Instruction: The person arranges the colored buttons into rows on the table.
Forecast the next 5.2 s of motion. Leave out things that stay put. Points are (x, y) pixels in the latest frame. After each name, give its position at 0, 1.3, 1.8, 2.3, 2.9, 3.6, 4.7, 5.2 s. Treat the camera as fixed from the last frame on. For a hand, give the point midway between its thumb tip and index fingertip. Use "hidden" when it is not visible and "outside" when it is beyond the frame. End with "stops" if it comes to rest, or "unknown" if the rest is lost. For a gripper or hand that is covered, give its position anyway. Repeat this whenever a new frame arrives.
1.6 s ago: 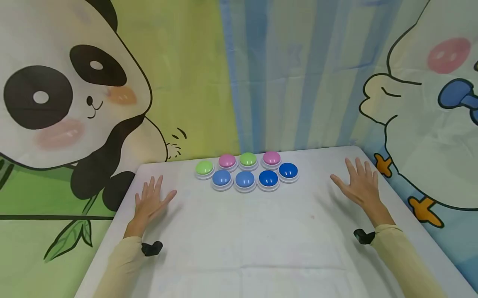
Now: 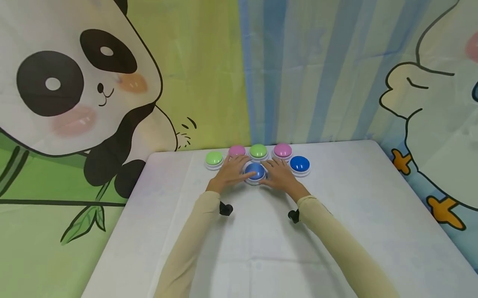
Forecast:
light blue button: (255, 172) (246, 191) (221, 193) (218, 212) (216, 211) (218, 207) stops
left hand: (250, 166) (245, 192) (220, 196) (216, 214) (215, 215) (212, 196) (250, 151) (257, 154)
right hand: (259, 173) (247, 194) (220, 197) (216, 214) (215, 214) (221, 201) (255, 154) (256, 153)

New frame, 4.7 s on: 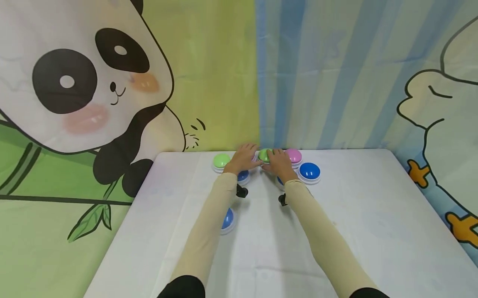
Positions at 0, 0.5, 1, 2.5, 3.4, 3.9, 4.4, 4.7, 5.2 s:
green button: (265, 156) (266, 157) (267, 157) (268, 216) stops
left hand: (259, 155) (266, 159) (264, 158) (264, 222) (263, 217) (263, 218) (247, 189) (235, 173) (239, 175)
right hand: (264, 158) (265, 157) (266, 158) (267, 222) (263, 222) (263, 220) (258, 192) (238, 175) (236, 177)

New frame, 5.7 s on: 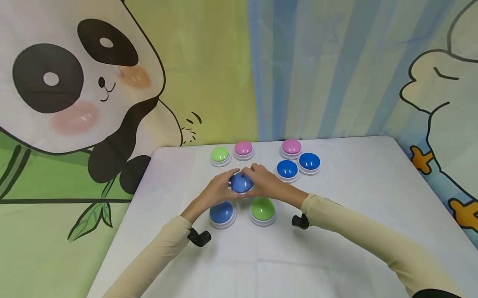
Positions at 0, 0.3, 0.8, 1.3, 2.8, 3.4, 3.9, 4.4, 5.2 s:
light blue button: (241, 183) (255, 183) (288, 186) (307, 206) (328, 217) stops
dark blue button: (287, 170) (287, 170) (287, 170) (287, 170) (287, 170) (289, 171) (287, 180) (307, 184) (339, 203)
left hand: (240, 183) (255, 183) (284, 186) (300, 208) (302, 199) (285, 172) (284, 181) (303, 185) (334, 205)
right hand: (241, 187) (254, 186) (285, 191) (303, 212) (313, 200) (286, 172) (286, 183) (305, 187) (337, 207)

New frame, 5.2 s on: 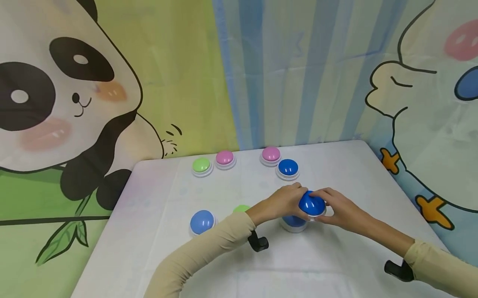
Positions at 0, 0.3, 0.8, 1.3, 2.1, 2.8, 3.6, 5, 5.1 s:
dark blue button: (312, 204) (334, 207) (349, 214) (353, 221) (349, 219) stops
pink button: (271, 155) (271, 155) (271, 155) (271, 155) (271, 155) (271, 155) (270, 157) (261, 187) (259, 189)
left hand: (310, 207) (330, 210) (344, 215) (348, 224) (312, 185) (267, 163) (269, 158) (257, 190) (255, 192)
right hand: (313, 209) (334, 212) (347, 216) (350, 225) (330, 204) (287, 163) (270, 158) (259, 192) (256, 194)

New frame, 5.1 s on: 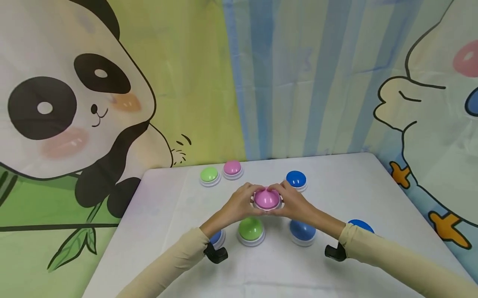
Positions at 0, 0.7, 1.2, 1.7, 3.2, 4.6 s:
pink button: (267, 199) (237, 222) (235, 254) (200, 266) (189, 272) (189, 272)
green button: (210, 175) (210, 175) (210, 175) (210, 175) (210, 175) (211, 200)
left hand: (262, 202) (234, 225) (232, 258) (199, 271) (192, 196) (207, 201)
right hand: (264, 204) (239, 225) (237, 260) (204, 272) (217, 191) (212, 202)

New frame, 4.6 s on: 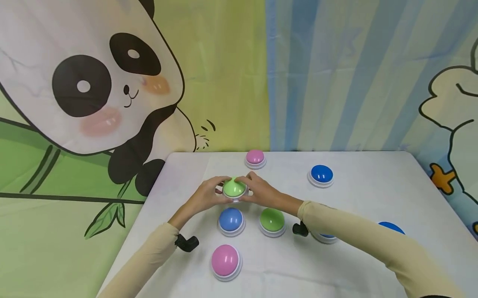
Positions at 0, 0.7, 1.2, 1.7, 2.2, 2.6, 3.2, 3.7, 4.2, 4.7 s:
green button: (234, 189) (268, 184) (275, 240) (274, 256) stops
left hand: (230, 189) (264, 188) (270, 242) (272, 261) (272, 263) (273, 261) (266, 233) (250, 155) (252, 157) (253, 161)
right hand: (235, 190) (270, 190) (276, 245) (276, 263) (274, 266) (275, 266) (275, 242) (259, 155) (255, 159) (253, 161)

